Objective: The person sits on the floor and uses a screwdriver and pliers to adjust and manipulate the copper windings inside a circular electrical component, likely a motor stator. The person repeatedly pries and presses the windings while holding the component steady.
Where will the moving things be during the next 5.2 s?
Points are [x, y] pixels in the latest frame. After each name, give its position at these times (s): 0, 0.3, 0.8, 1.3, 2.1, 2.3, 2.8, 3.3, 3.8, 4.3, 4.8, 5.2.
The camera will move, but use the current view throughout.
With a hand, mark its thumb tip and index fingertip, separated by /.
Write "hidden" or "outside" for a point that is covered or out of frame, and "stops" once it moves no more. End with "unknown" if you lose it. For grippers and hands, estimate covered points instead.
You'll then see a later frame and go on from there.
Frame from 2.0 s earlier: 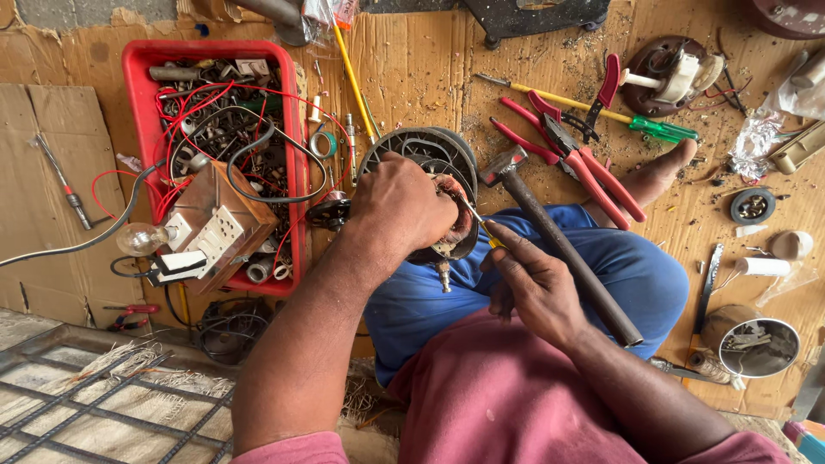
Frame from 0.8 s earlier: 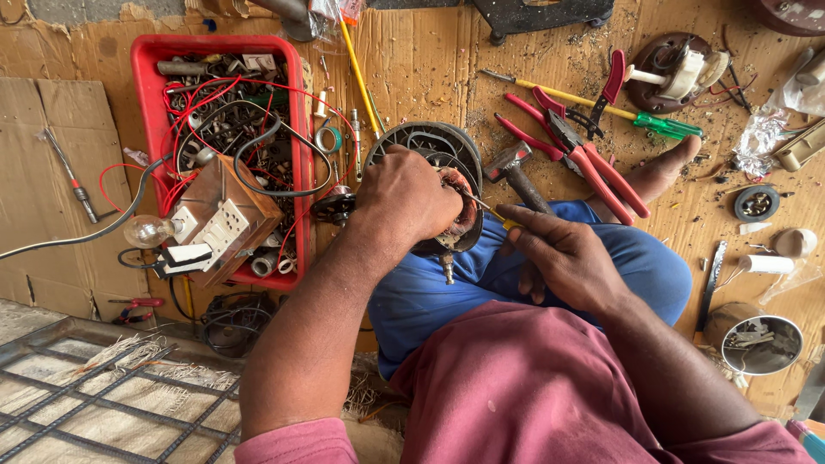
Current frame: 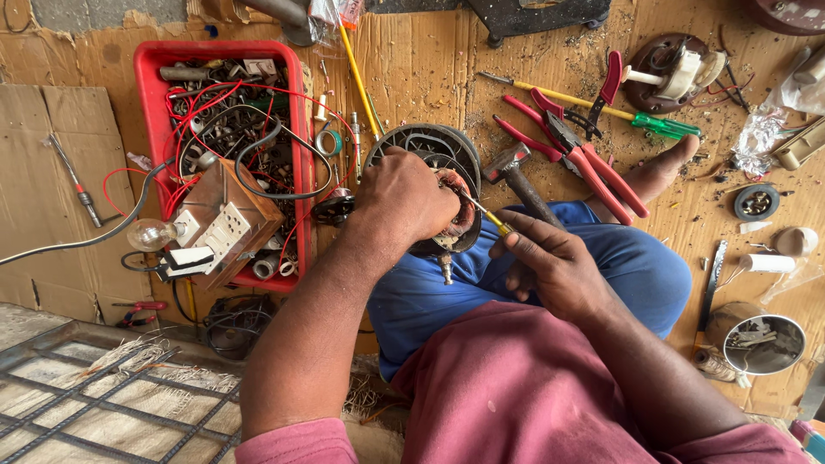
small yellow screwdriver: [503, 228] [500, 230] [502, 229] [496, 224] [492, 221] [492, 219] [497, 221] [495, 220] stops
left hand: [449, 199]/[396, 170] [446, 200]/[393, 169] [440, 199]/[390, 170] [434, 201]/[383, 165] [435, 200]/[385, 167] [434, 197]/[386, 166] [436, 200]/[385, 167] [437, 201]/[387, 166] [438, 198]/[386, 165] [436, 194]/[382, 163] [432, 200]/[382, 167] [430, 201]/[381, 166]
right hand: [512, 236]/[498, 215] [508, 244]/[497, 216] [502, 253]/[493, 216] [506, 254]/[497, 228] [505, 247]/[491, 227] [505, 247]/[492, 226] [513, 250]/[499, 229] [512, 248]/[495, 226] [511, 245]/[494, 221] stops

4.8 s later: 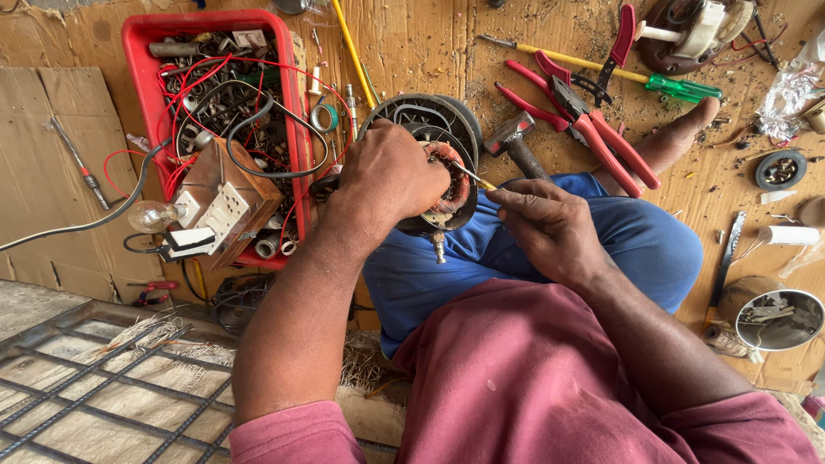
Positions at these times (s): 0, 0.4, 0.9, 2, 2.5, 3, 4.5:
fan motor with copper windings: [441, 178] [441, 178] [442, 179] [424, 176] [418, 178] [409, 178] [408, 179]
small yellow screwdriver: [491, 188] [491, 188] [500, 199] [672, 221] [679, 223] [690, 222] [467, 204]
left hand: [429, 171]/[377, 138] [428, 172]/[376, 138] [434, 173]/[379, 139] [408, 185]/[371, 155] [407, 186]/[373, 148] [402, 184]/[377, 151] [396, 187]/[378, 151]
right hand: [506, 217]/[490, 194] [506, 218]/[491, 199] [509, 215]/[495, 192] [681, 239]/[669, 222] [679, 241]/[675, 224] [691, 235]/[684, 228] [482, 228]/[470, 204]

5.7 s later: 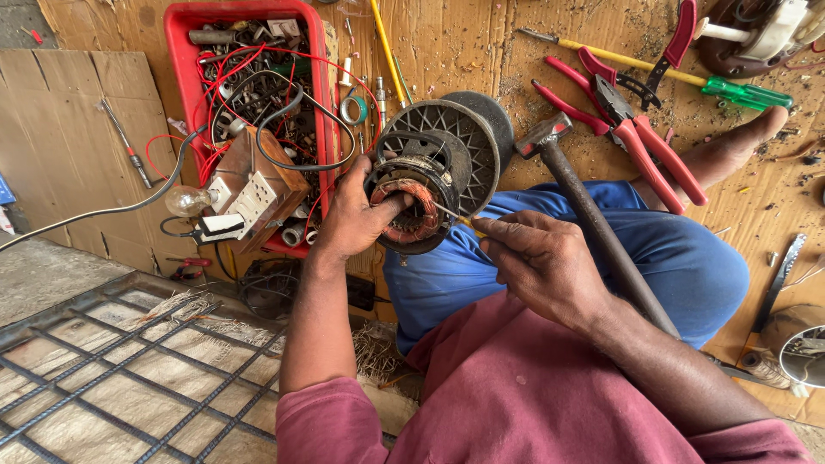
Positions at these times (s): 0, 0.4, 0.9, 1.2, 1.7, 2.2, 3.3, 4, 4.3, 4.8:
small yellow screwdriver: [472, 224] [478, 228] [612, 181] [628, 180] [628, 180] [621, 175] [537, 222] [490, 234] [487, 229] [481, 228]
right hand: [486, 249]/[472, 226] [490, 246]/[477, 223] [632, 188]/[622, 168] [649, 190]/[639, 168] [640, 188]/[637, 169] [624, 190]/[625, 161] [556, 241]/[551, 215] [502, 247]/[496, 221] [499, 244]/[496, 220] [493, 247]/[489, 222]

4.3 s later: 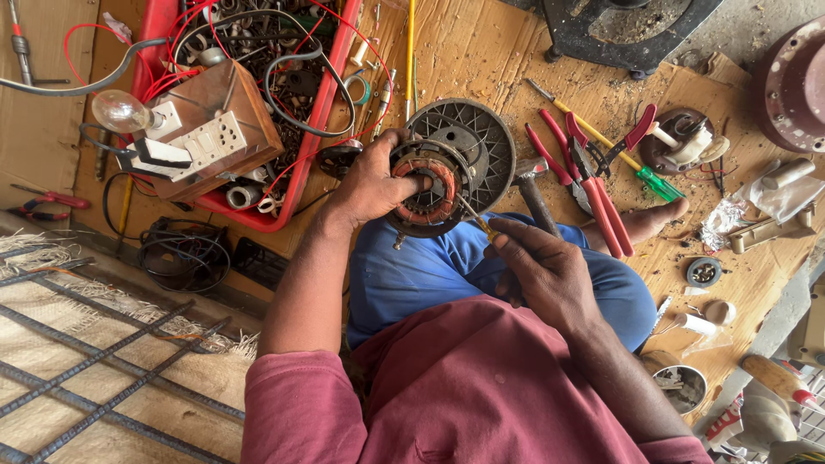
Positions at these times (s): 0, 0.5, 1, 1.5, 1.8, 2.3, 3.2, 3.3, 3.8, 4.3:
right hand: [503, 243]/[494, 224] [499, 243]/[492, 223] [497, 242]/[491, 222] [506, 238]/[491, 222] [504, 237]/[488, 222] [497, 243]/[489, 223] [485, 242]/[482, 219] [489, 241]/[483, 221] [494, 246]/[484, 227] [497, 244]/[487, 227]

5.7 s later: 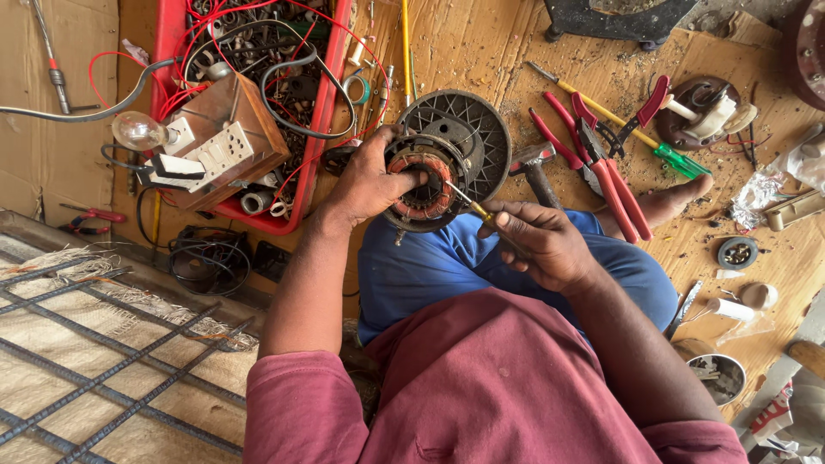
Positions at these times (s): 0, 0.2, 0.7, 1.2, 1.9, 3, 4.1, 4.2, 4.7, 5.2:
fan motor with copper windings: [429, 173] [429, 172] [430, 172] [426, 172] [424, 173] [426, 174] [446, 152] stops
small yellow screwdriver: [487, 217] [492, 221] [489, 216] [472, 222] [475, 220] [485, 214] [561, 177] [582, 167] [625, 210] [637, 210]
left hand: [422, 176]/[413, 135] [422, 177]/[412, 135] [421, 176]/[410, 135] [413, 181]/[409, 135] [413, 182]/[408, 137] [419, 178]/[412, 135] [435, 157]/[418, 108] [435, 156]/[419, 108] [433, 141]/[445, 98] [441, 141]/[447, 86]
right hand: [505, 216]/[486, 205] [509, 222]/[492, 210] [502, 220]/[489, 209] [485, 234]/[473, 216] [488, 236]/[476, 217] [500, 222]/[490, 212] [558, 179]/[551, 160] [580, 181]/[579, 161] [620, 197]/[620, 174] [661, 190]/[651, 176]

